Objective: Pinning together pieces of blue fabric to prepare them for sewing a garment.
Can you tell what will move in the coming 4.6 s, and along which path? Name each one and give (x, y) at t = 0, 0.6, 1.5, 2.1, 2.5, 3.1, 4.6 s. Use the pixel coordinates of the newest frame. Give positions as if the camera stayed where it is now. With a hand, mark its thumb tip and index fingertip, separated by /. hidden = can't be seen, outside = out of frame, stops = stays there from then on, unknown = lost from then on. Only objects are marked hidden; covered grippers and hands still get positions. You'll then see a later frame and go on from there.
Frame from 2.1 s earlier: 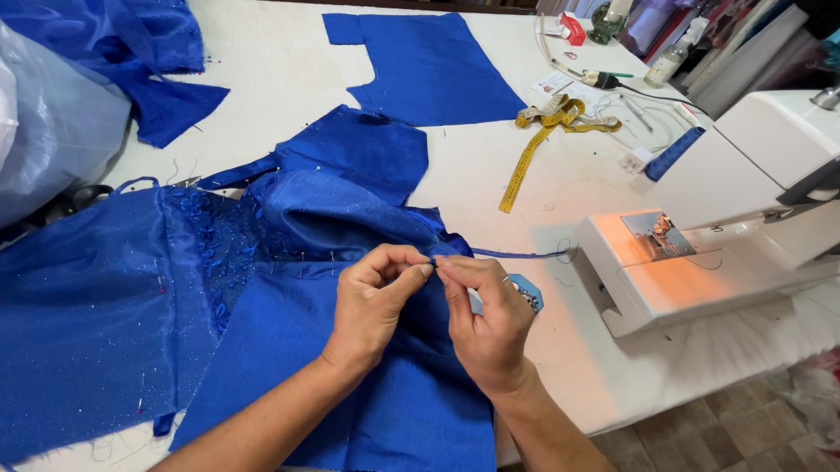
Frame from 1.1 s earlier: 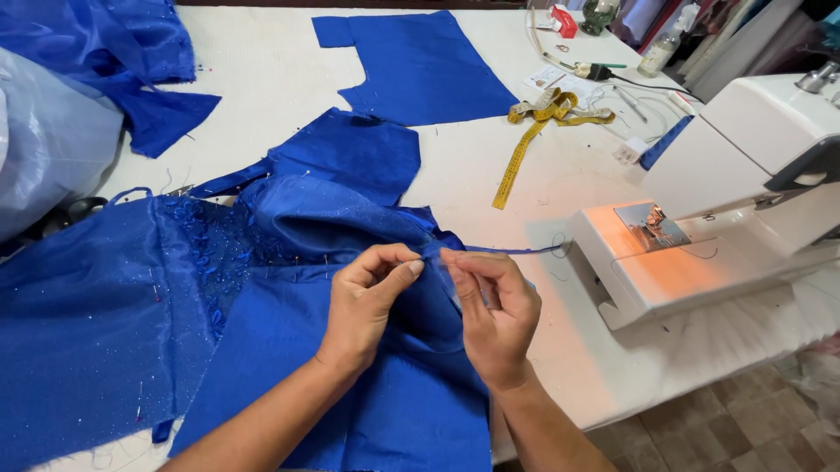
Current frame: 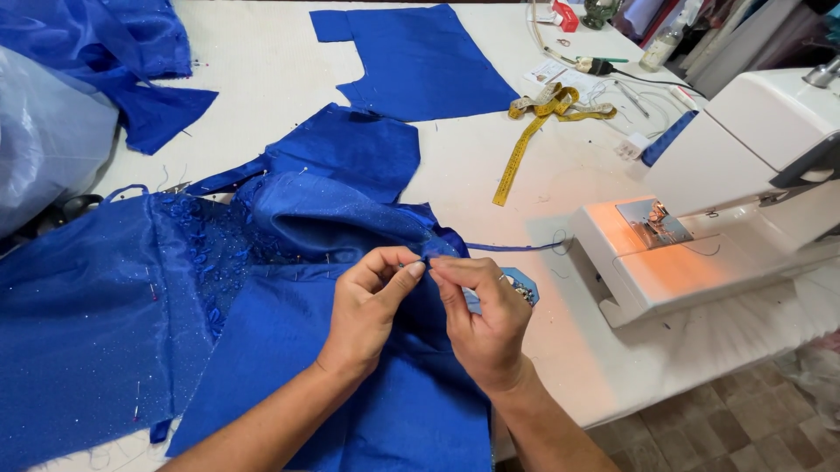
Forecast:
blue satin dress bodice with pinned panels: (294, 296) (296, 296) (293, 297) (293, 298) (296, 299) (296, 301) (322, 302)
left hand: (422, 263)/(421, 260) (420, 266)/(420, 261) (436, 269)/(432, 263) (441, 281)/(437, 274) (435, 282)/(435, 275) (431, 280)/(432, 272) (474, 347)/(481, 332)
right hand: (437, 268)/(435, 269) (431, 271)/(439, 274) (457, 254)/(456, 254) (454, 253)/(449, 249) (452, 258)/(445, 255) (451, 264)/(444, 262) (506, 339)/(495, 311)

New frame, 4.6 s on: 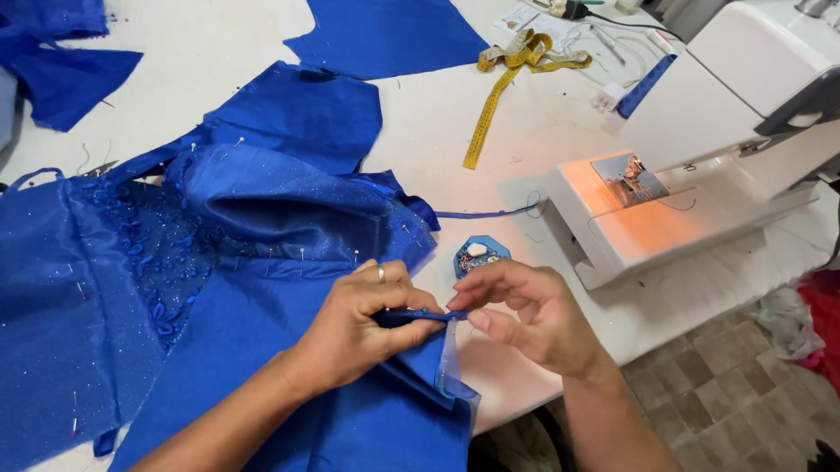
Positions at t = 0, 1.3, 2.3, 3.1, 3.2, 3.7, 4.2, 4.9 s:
blue satin dress bodice with pinned panels: (262, 295) (265, 299) (264, 296) (245, 283) (237, 287) (228, 278) (260, 278) (202, 276)
left hand: (439, 329)/(447, 313) (437, 320)/(435, 315) (434, 314)/(430, 310) (412, 305)/(416, 298) (396, 309)/(406, 297) (378, 294)/(384, 280) (254, 251)/(252, 246) (356, 162)/(357, 154)
right hand: (472, 320)/(461, 290) (447, 308)/(439, 294) (450, 319)/(442, 298) (440, 299)/(469, 277) (425, 304)/(458, 281) (426, 227)/(436, 204) (388, 194)/(383, 204) (370, 136)/(367, 104)

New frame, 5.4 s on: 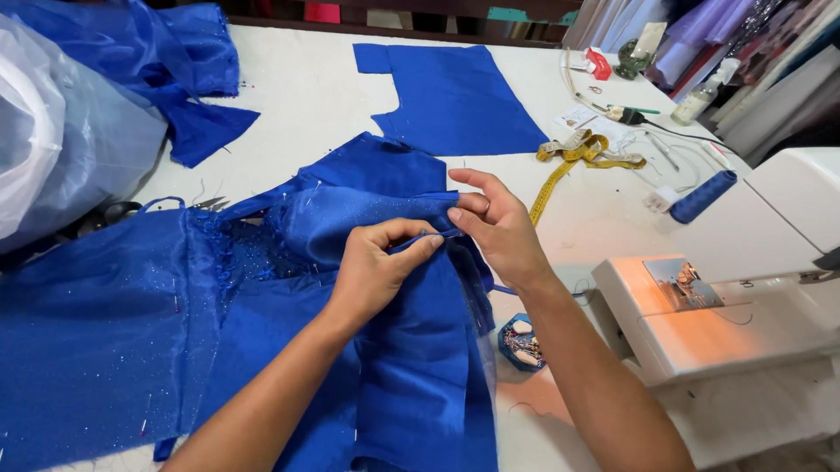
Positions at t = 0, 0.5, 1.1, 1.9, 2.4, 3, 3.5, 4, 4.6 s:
left hand: (438, 240)/(439, 232) (442, 238)/(441, 229) (441, 238)/(431, 235) (439, 238)/(425, 241) stops
right hand: (458, 213)/(457, 176) (454, 234)/(445, 185) (451, 240)/(445, 186) (457, 243)/(449, 191) (460, 240)/(447, 198) (460, 229)/(449, 189) (458, 230)/(450, 189) stops

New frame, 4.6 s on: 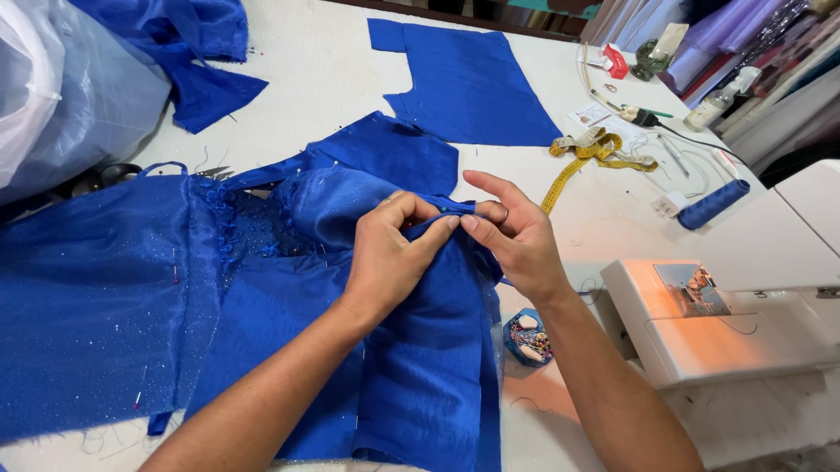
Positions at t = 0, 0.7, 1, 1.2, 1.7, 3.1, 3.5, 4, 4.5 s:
blue satin dress bodice with pinned panels: (302, 277) (322, 294) (322, 295) (321, 295) (293, 277) (304, 316) (298, 310) (266, 283) (255, 289)
left hand: (453, 220)/(442, 225) (413, 257)/(407, 244) (398, 246)/(379, 244) (416, 253)/(405, 244) (446, 231)/(445, 218) (467, 239)/(481, 260) (436, 249)/(455, 250) (454, 278)/(443, 266) (440, 270)/(432, 267)
right hand: (472, 224)/(472, 181) (482, 213)/(487, 172) (482, 216)/(488, 175) (485, 217)/(491, 175) (475, 221)/(479, 177) (482, 287)/(479, 221) (479, 280)/(476, 225) (462, 276)/(458, 230) (454, 270)/(464, 217)

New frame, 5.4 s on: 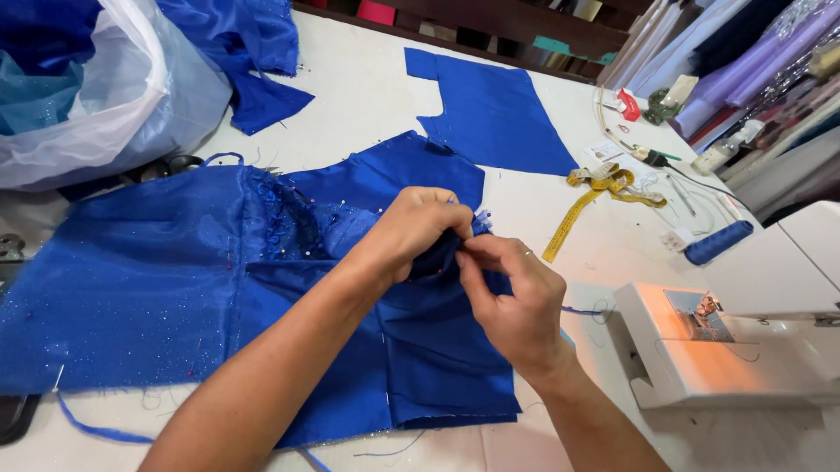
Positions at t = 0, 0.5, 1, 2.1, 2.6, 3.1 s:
blue satin dress bodice with pinned panels: (295, 282) (297, 280) (297, 273) (284, 264) (293, 249) (300, 248)
left hand: (469, 227)/(451, 231) (470, 225)/(453, 224) (473, 237)/(455, 232) (468, 262)/(454, 261) (466, 260)/(460, 256) (470, 269)/(471, 258)
right hand: (465, 250)/(468, 243) (459, 237)/(463, 235) (464, 362)/(453, 351) (478, 261)/(474, 260) (483, 254)/(477, 251) (487, 254)/(480, 254)

